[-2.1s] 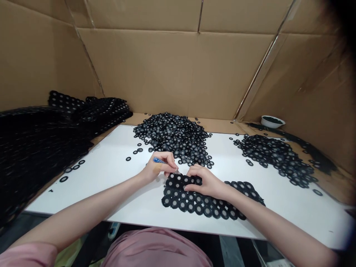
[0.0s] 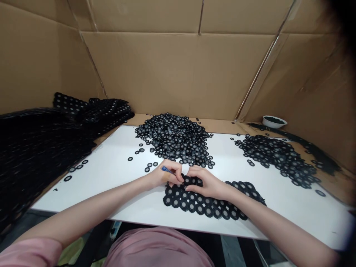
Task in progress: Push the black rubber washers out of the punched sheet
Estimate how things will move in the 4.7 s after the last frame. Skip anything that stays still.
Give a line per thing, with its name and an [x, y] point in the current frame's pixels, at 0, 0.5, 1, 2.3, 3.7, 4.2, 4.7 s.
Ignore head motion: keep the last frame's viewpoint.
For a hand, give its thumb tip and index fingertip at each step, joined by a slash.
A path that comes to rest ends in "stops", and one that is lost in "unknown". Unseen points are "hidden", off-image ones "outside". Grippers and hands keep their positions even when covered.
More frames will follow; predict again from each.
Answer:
blue pen-like tool: [167, 170] [168, 169] [169, 172] [169, 172] [167, 177] [169, 177] [170, 176]
left hand: [182, 184]/[178, 183] [183, 184]/[179, 183] [184, 186]/[181, 184] [186, 181]/[183, 182] [185, 189]/[180, 191] [186, 193]/[181, 194] [188, 189]/[183, 190]
right hand: [185, 189]/[184, 183] [185, 189]/[185, 184] [185, 190]/[184, 184] [186, 192]/[190, 181] [188, 195]/[188, 178] [188, 196]/[189, 181] [187, 201]/[191, 178]

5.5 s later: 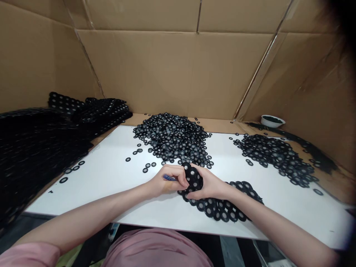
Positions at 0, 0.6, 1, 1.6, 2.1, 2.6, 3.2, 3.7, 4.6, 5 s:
left hand: [189, 189]/[184, 190] [185, 188]/[180, 187] [186, 191]/[179, 193] [186, 193]/[178, 196] [186, 193]/[179, 196] [185, 192]/[178, 193] [185, 193]/[180, 197] [185, 194]/[179, 197] [187, 196]/[180, 201] [186, 200]/[181, 202]

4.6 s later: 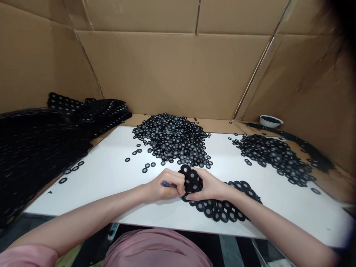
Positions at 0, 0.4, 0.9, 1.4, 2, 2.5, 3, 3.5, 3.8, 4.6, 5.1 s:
blue pen-like tool: [167, 185] [169, 184] [159, 166] [161, 167] [166, 172] [166, 173] [167, 174] [168, 175] [168, 175] [168, 173] [169, 175]
left hand: [186, 196]/[180, 201] [186, 200]/[180, 202] [175, 179]/[172, 176] [177, 177]/[173, 176] [182, 181]/[179, 181] [183, 181]/[180, 181] [185, 182]/[182, 183] [186, 181]/[182, 183] [186, 182]/[182, 184] [186, 184]/[181, 185] [187, 184]/[184, 187]
right hand: [189, 200]/[189, 182] [189, 199]/[188, 182] [194, 208]/[189, 184] [189, 186]/[191, 184] [188, 183]/[193, 183] [190, 184]/[192, 185] stops

